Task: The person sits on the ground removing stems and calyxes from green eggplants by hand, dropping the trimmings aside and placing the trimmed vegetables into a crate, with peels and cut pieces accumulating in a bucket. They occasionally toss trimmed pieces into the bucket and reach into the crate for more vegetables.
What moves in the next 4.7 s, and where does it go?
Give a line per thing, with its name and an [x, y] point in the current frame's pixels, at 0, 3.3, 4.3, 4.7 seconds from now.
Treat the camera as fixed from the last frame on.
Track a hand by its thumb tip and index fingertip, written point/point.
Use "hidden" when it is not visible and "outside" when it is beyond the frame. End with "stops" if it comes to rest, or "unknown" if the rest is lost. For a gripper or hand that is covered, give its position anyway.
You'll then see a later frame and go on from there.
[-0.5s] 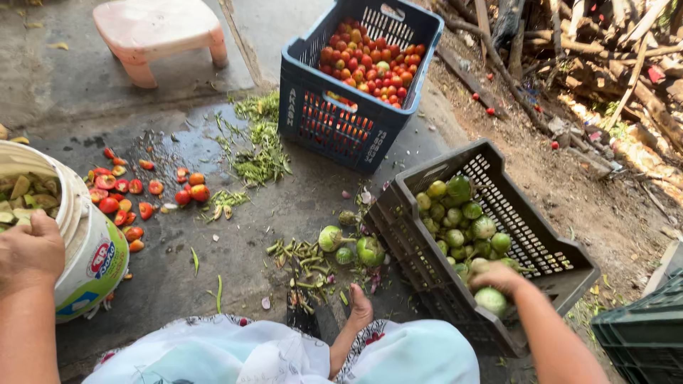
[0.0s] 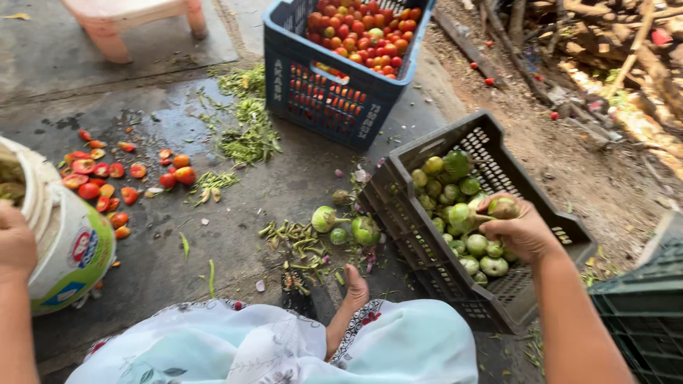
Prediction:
handful of pale green eggplants: hidden hidden [389, 205] [333, 249]
right hand: [483, 231]/[483, 209] [415, 246]/[413, 245] [399, 236]/[393, 201] [343, 260]/[327, 256]

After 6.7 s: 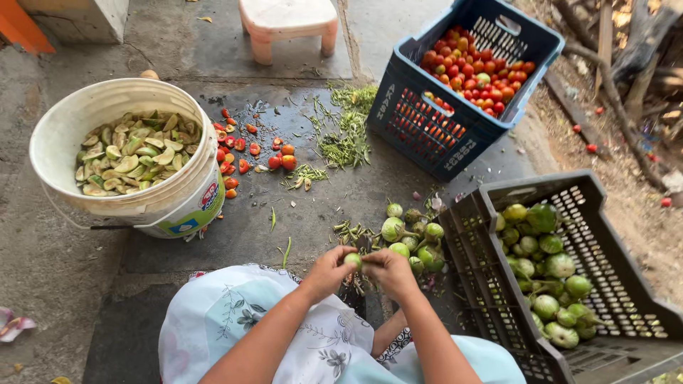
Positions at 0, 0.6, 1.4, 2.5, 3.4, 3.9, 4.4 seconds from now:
left hand: [354, 266]/[356, 253] [350, 261]/[355, 243] [358, 267]/[360, 246] [351, 252]/[353, 247] [352, 258]/[356, 244] [349, 257]/[352, 255] [353, 262]/[355, 250]
right hand: [363, 270]/[363, 261] [363, 255]/[362, 252] [367, 268]/[367, 249] [360, 258]/[356, 250] stops

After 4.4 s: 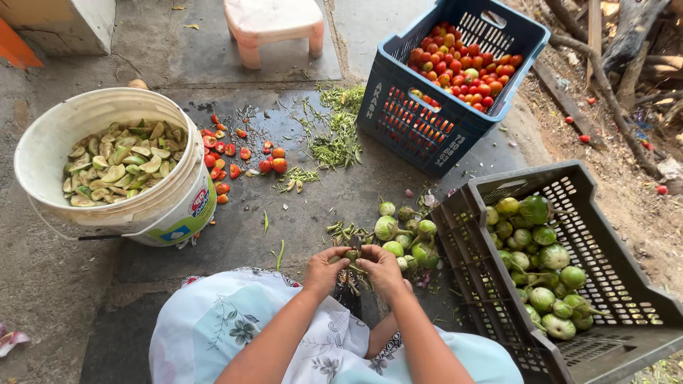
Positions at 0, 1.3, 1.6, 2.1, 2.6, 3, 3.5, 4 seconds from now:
small round green eggplant: [352, 255] [354, 252] [351, 256] [350, 274] [351, 259] [353, 253] [347, 266] [352, 254]
left hand: [348, 262]/[349, 250] [349, 256]/[350, 247] [345, 259]/[345, 255] [352, 273]/[350, 267] [346, 267]/[346, 249] [347, 259]/[350, 246] [346, 258]/[349, 261] [349, 259]/[350, 245]

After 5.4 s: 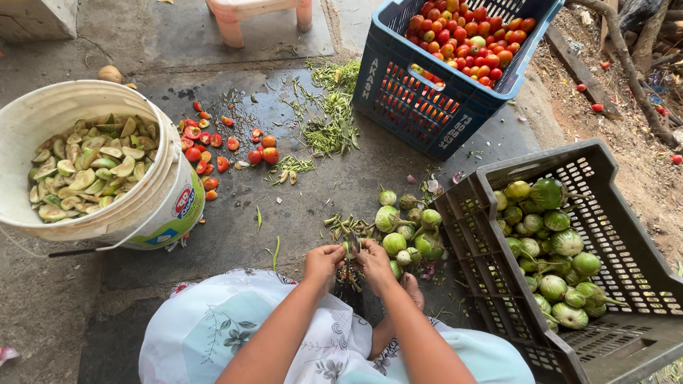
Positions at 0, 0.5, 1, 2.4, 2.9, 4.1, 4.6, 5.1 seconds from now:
small pale green eggplant: [402, 257] [402, 257] [402, 257] hidden [398, 251] [347, 252] [344, 250] [351, 249]
left hand: [346, 246]/[348, 244] [347, 251]/[346, 240] [347, 250]/[347, 243] [172, 111]/[160, 106] [350, 248]/[351, 255] [348, 255]/[348, 244] [342, 254]/[340, 240] [347, 253]/[349, 239]
right hand: [353, 250]/[352, 248] [356, 253]/[357, 241] [355, 248]/[357, 241] [399, 242]/[411, 233] [389, 257]/[401, 238] [358, 255]/[355, 248] [358, 251]/[356, 246] [358, 258]/[355, 242]

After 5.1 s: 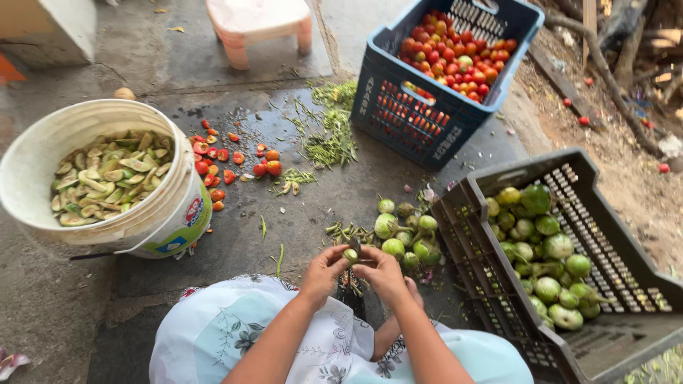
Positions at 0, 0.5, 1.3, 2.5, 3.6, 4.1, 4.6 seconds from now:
small pale green eggplant: [350, 256] [353, 254] [355, 239] [346, 261] [341, 262] [348, 252] [343, 269]
left hand: [347, 261]/[349, 248] [350, 261]/[349, 247] [346, 247]/[349, 233] [344, 261]/[345, 255] [340, 263]/[342, 257] [343, 259]/[342, 249] [343, 263]/[344, 262]
right hand: [357, 266]/[355, 251] [360, 262]/[356, 251] [363, 242]/[361, 231] [350, 263]/[349, 261] [344, 265]/[343, 260] [349, 259]/[349, 250] [347, 266]/[346, 263]

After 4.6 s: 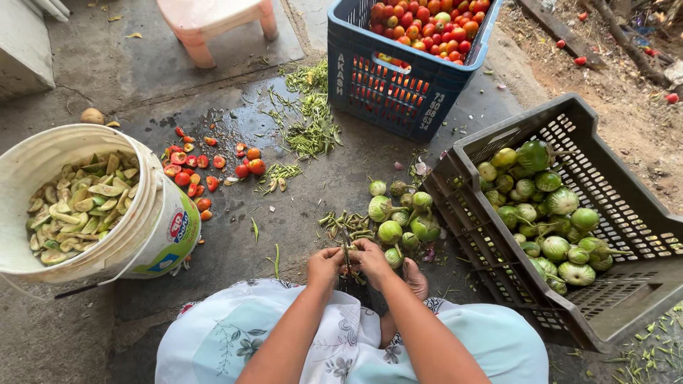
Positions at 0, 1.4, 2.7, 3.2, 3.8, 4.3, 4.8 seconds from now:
small pale green eggplant: [346, 254] [347, 244] [348, 247] [336, 275] hidden hidden hidden
round bright green eggplant: [390, 231] [390, 231] [390, 231] [390, 231] [390, 231] [378, 255] [339, 251]
left hand: [344, 248]/[345, 248] [344, 249]/[343, 235] [344, 246]/[346, 243] [336, 251]/[344, 256] [71, 107]/[36, 103] [357, 259]/[343, 228] [348, 264]/[341, 231]
right hand: [348, 251]/[348, 248] [355, 246]/[353, 244] [353, 250]/[351, 244] [341, 278]/[337, 266] [399, 227]/[408, 222] [394, 235]/[389, 230] [360, 244]/[356, 237]

